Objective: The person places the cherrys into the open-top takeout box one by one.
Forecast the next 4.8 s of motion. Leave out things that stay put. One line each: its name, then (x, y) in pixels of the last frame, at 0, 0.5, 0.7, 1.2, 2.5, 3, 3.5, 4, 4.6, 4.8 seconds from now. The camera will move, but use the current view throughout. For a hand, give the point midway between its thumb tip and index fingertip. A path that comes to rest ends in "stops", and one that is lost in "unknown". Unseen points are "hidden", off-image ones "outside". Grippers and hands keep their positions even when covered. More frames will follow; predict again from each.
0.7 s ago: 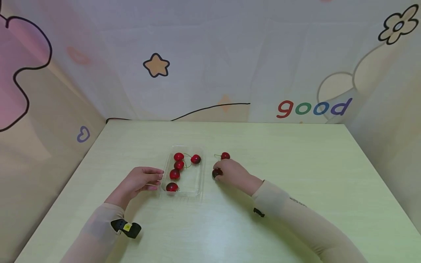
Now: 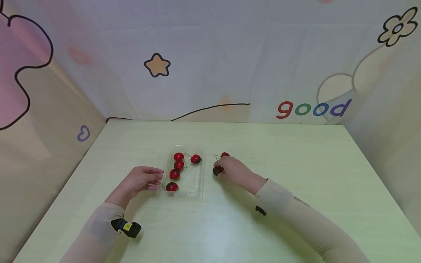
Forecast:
dark red cherry: (217, 170) (218, 164) (218, 162) (210, 158) (195, 162) (194, 162) (194, 164) (193, 165) stops
right hand: (219, 169) (220, 163) (220, 160) (212, 157) (198, 163) stops

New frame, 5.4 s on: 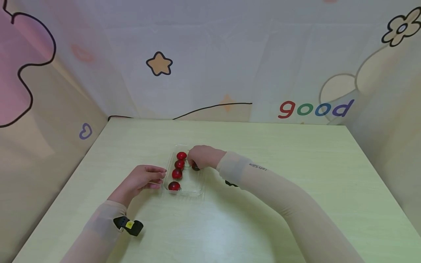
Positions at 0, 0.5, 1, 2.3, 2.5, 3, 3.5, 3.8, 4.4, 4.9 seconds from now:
right hand: (199, 166) (197, 161) (200, 154) (228, 160) (229, 161) (228, 164) stops

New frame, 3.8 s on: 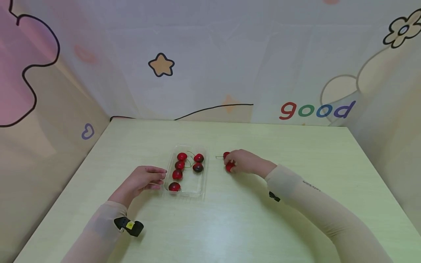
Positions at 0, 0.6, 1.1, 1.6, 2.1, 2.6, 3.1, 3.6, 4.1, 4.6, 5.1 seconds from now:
red cherry: (230, 167) (232, 168) (231, 166) (228, 160) (221, 156) (213, 154) (202, 158) (196, 163) (194, 167) (192, 172) (192, 175)
right hand: (229, 167) (229, 167) (228, 166) (226, 162) (220, 156) (212, 156) (203, 158) (197, 162) (195, 167) (195, 171) (196, 173)

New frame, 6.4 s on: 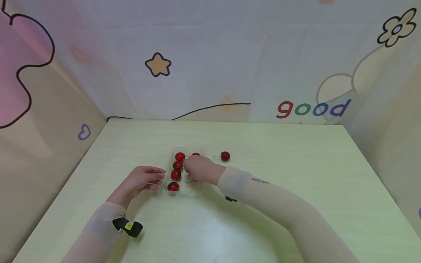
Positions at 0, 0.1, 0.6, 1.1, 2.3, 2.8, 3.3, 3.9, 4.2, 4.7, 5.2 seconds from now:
red cherry: (225, 156) (225, 156) (225, 156) (225, 156) (225, 151) (221, 147) (216, 152) (202, 163) (196, 171) (194, 178) (193, 181)
right hand: (194, 173) (193, 172) (196, 161) (217, 150) (224, 151) (219, 147) (215, 152) (202, 164) (197, 171) (196, 179) (195, 182)

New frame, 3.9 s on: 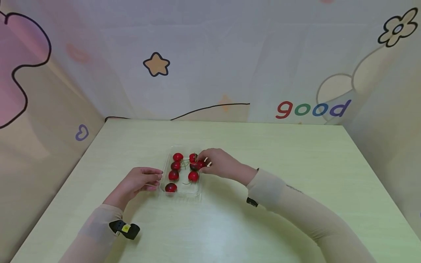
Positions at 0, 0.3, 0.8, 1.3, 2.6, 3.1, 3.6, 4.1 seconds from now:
red cherry: (201, 164) (194, 173) (192, 179) (191, 182) (191, 188) stops
right hand: (201, 165) (195, 172) (194, 181) (194, 183) (196, 186) (194, 185) (194, 178) (215, 165)

